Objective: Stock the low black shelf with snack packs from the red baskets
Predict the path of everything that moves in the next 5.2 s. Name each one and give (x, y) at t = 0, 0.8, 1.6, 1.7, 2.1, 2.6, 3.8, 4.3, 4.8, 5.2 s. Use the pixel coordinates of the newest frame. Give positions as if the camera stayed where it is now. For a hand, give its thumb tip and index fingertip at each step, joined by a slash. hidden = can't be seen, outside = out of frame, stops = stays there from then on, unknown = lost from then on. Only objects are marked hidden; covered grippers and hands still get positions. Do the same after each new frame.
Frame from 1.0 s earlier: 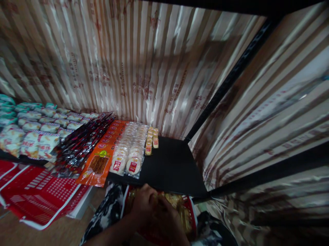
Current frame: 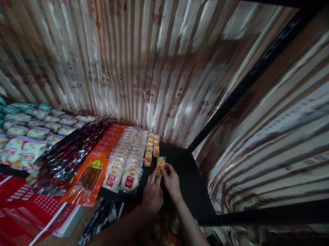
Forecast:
small yellow snack pack with red label: (161, 165) (157, 154) stops
small yellow snack pack with red label: hidden hidden hidden hidden hidden hidden (157, 234) (162, 223) (165, 213) (164, 199)
left hand: (157, 190)/(162, 174) (156, 174)/(159, 163) (154, 172)/(156, 161) (154, 172)/(156, 161) (154, 172)/(156, 160) (158, 177)/(161, 169) (148, 226)/(150, 228) (151, 216)/(155, 212) (154, 217)/(154, 210) (154, 209)/(155, 208)
right hand: (162, 167)/(162, 165) (159, 155)/(158, 154) (158, 155)/(160, 150) (157, 155)/(159, 150) (155, 155)/(159, 150) (163, 162)/(165, 157) (166, 241)/(162, 236) (169, 232)/(168, 217) (171, 216)/(174, 198) (164, 201)/(169, 193)

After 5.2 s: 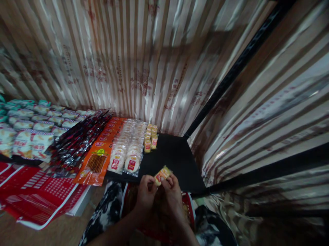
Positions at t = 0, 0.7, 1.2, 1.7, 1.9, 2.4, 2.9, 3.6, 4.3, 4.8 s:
small yellow snack pack with red label: (162, 176) (160, 149) (155, 145) (154, 144) (154, 144) (155, 145) (155, 146) stops
left hand: (154, 184)/(155, 183) (155, 163)/(155, 151) (154, 157)/(150, 147) (153, 156)/(150, 147) (153, 156)/(150, 147) (154, 157)/(150, 146) (153, 157)/(151, 147) (152, 156)/(151, 148) (153, 156)/(152, 149) (155, 157)/(155, 149)
right hand: (163, 177)/(166, 172) (160, 149)/(163, 144) (157, 146)/(158, 142) (155, 146)/(156, 142) (155, 146)/(158, 143) (161, 140)/(157, 137) (162, 142)/(160, 139) (160, 147)/(158, 143) (161, 148)/(158, 145) (164, 152)/(158, 150)

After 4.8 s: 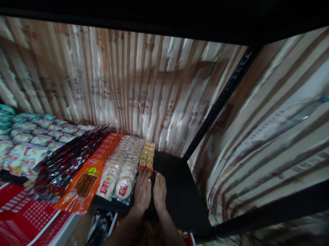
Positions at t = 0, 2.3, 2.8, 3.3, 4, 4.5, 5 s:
left hand: (148, 181)/(150, 171) outside outside outside outside (141, 215)/(142, 212) unknown
right hand: (159, 175)/(154, 172) outside unknown

